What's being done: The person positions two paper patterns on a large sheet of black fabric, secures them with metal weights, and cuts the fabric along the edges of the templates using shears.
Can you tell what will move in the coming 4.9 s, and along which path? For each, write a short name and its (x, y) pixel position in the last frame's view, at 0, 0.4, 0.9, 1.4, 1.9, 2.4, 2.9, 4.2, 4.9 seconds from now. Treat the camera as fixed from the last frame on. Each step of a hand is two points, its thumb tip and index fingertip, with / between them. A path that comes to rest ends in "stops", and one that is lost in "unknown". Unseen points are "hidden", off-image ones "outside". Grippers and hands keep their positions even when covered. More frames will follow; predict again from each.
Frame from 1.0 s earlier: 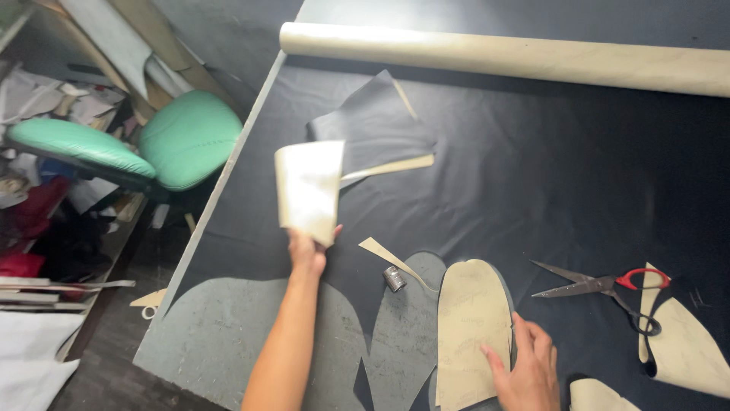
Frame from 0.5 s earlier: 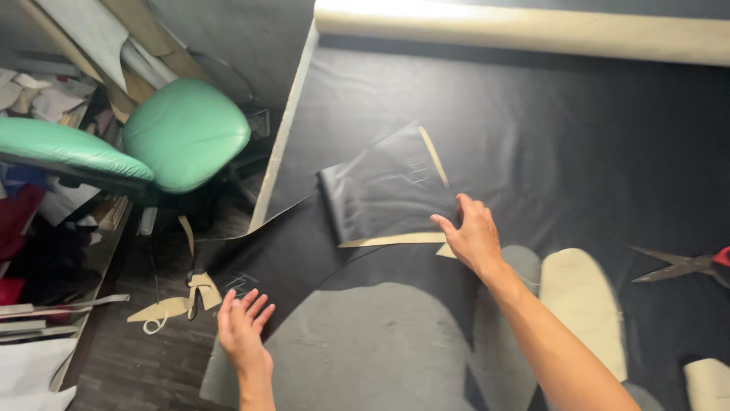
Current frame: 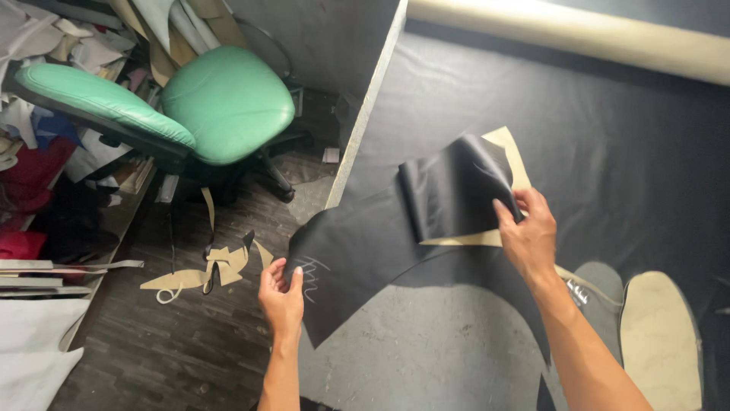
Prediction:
large black fabric panel with beige backing: (359, 245) (342, 288) (317, 272) (317, 272) (317, 272) (317, 272) (317, 272) hidden hidden
large black fabric panel with beige backing: (459, 192) (422, 213) (409, 312) (483, 276) (430, 224) (425, 239) (428, 241) (451, 255) (465, 271)
rounded beige-backed fabric pieces: (659, 340) (659, 340) (659, 340) (659, 340) (659, 340) (659, 340) (659, 340) (659, 340) (659, 382)
left hand: (298, 267)/(284, 257) (313, 258)/(301, 242) outside/(423, 306) (498, 267)/(494, 245) (291, 244)/(277, 229) (330, 282)/(314, 279) (322, 268)/(314, 269) (353, 323)/(344, 338) (359, 319)/(357, 331)
right hand: (492, 204)/(506, 197) (380, 255)/(370, 235) (463, 262)/(455, 242) (504, 303)/(507, 239) (587, 178)/(600, 172) (524, 169)/(545, 157) (548, 177)/(545, 159) (561, 188)/(580, 177) (653, 383)/(699, 384)

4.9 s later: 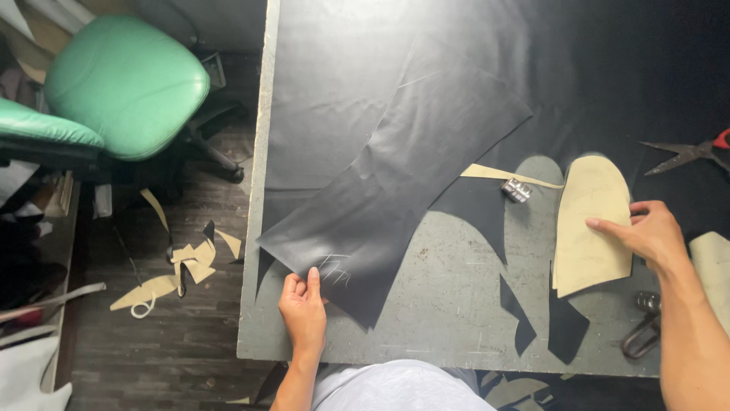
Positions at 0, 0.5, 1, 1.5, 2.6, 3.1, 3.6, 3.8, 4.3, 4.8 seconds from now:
large black fabric panel with beige backing: hidden hidden hidden hidden (490, 144) (512, 129) outside (608, 86) (661, 47) (720, 22)
large black fabric panel with beige backing: (394, 188) (394, 190) (394, 190) (424, 132) hidden hidden hidden hidden hidden hidden
rounded beige-backed fabric pieces: (593, 225) (546, 209) (359, 208) (356, 210) hidden hidden hidden hidden hidden hidden
folded scalloped beige-backed fabric pieces: (714, 268) (714, 268) (714, 268) (714, 268) (714, 268) (714, 268) outside outside hidden outside
left hand: (312, 272)/(314, 284) (322, 279)/(280, 264) (315, 266)/(294, 245) (324, 263)/(313, 244) (390, 194)/(367, 186) (452, 120)/(429, 93) (528, 55)/(505, 22) (505, 115)/(489, 105) (524, 85)/(501, 82) (538, 94)/(516, 86)
right hand: (592, 227)/(629, 214) (556, 189)/(562, 169) (397, 239)/(407, 215) (383, 191)/(394, 154) (445, 164)/(439, 162) (567, 213)/(542, 203) (699, 346)/outside (713, 334)/outside outside (587, 154)/(617, 95)

